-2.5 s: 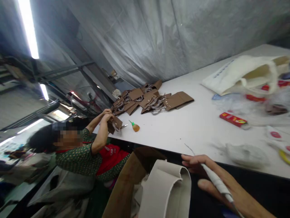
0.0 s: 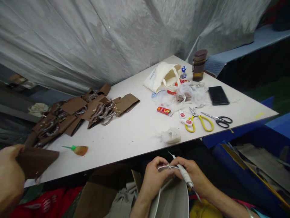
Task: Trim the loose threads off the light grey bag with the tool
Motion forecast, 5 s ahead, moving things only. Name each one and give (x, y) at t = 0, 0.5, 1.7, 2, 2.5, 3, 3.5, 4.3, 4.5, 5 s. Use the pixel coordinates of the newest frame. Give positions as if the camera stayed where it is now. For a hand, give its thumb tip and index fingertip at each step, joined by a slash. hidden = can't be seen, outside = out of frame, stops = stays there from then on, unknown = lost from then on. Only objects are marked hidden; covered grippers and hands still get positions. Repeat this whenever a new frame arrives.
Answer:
light grey bag: (171, 195) (170, 193) (168, 173) (170, 171) (173, 172) (175, 174) (178, 176) (180, 176) (175, 175) (169, 176)
white corded thread-trimming tool: (184, 174) (182, 172) (188, 140) (183, 141) (179, 143) (189, 139) (187, 139) (186, 142) (193, 136) (177, 144)
left hand: (173, 173)/(169, 166) (172, 171)/(173, 166) (165, 152)/(167, 154) (164, 152)/(165, 155) (167, 156)/(168, 157) (170, 157)/(171, 158) (174, 159)/(175, 159) (175, 160)/(176, 162) (169, 158)/(170, 161) (164, 158)/(165, 161)
right hand: (172, 170)/(172, 172) (168, 167)/(170, 170) (176, 138)/(176, 140) (173, 139)/(172, 140) (168, 140)/(170, 140) (175, 139)/(175, 144) (176, 141)/(178, 151) (176, 142)/(180, 154) (180, 135)/(180, 143) (168, 140)/(169, 141)

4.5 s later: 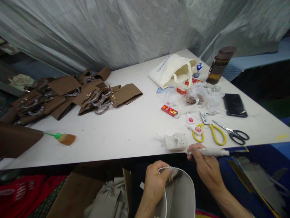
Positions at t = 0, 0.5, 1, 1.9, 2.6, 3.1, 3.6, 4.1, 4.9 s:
light grey bag: (178, 194) (171, 194) (171, 196) (172, 200) (176, 204) (170, 207) (132, 200) (128, 194) (132, 188)
white corded thread-trimming tool: (210, 152) (186, 156) (194, 157) (188, 157) (209, 174) (222, 202) outside (170, 201) (161, 191)
left hand: (172, 171)/(172, 173) (167, 171)/(167, 173) (166, 173)/(166, 173) (169, 175)/(169, 176) (170, 175)/(170, 177) (163, 173)/(161, 173) (94, 188)/(89, 183) (95, 195)/(92, 191) (98, 197)/(101, 190)
right hand: (193, 148)/(189, 156) (175, 150)/(175, 151) (178, 150)/(177, 152) (174, 158)/(176, 170) (188, 173)/(186, 179) (198, 179)/(192, 179) (201, 196)/(197, 196) (163, 193)/(158, 189) (162, 185)/(153, 184)

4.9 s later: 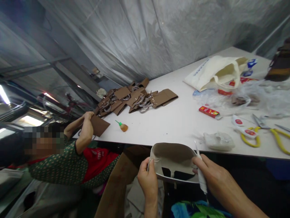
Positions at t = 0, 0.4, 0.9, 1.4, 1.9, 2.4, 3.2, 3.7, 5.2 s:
light grey bag: (174, 163) (176, 166) (175, 174) (175, 188) (177, 171) (182, 163) (189, 173) (193, 157) (191, 155)
white corded thread-trimming tool: (201, 173) (210, 172) (220, 180) (218, 188) (217, 184) (219, 181) (242, 167) (258, 157) (229, 147)
left hand: (151, 160)/(151, 158) (151, 164)/(150, 160) (147, 177)/(142, 170) (144, 195)/(142, 191) (140, 178)/(144, 166) (150, 151)/(159, 146) (161, 164)/(163, 168) (173, 157)/(174, 162) (177, 155)/(178, 157)
right hand: (202, 169)/(193, 165) (199, 169)/(202, 166) (201, 174)/(206, 171) (198, 180)/(202, 176) (199, 176)/(203, 174) (204, 172)/(206, 174) unknown

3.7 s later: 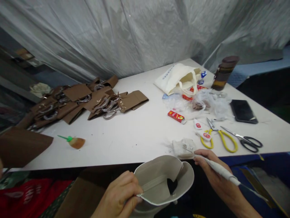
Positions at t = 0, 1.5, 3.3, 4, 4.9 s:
light grey bag: (162, 183) (161, 179) (166, 189) (170, 194) (167, 200)
white corded thread-trimming tool: (217, 168) (197, 166) (196, 211) outside outside
left hand: (138, 193)/(140, 201) (144, 184)/(145, 189) (141, 212)/outside outside outside
right hand: (197, 157)/(194, 154) (178, 165)/(174, 172) (166, 203)/(154, 201) outside outside

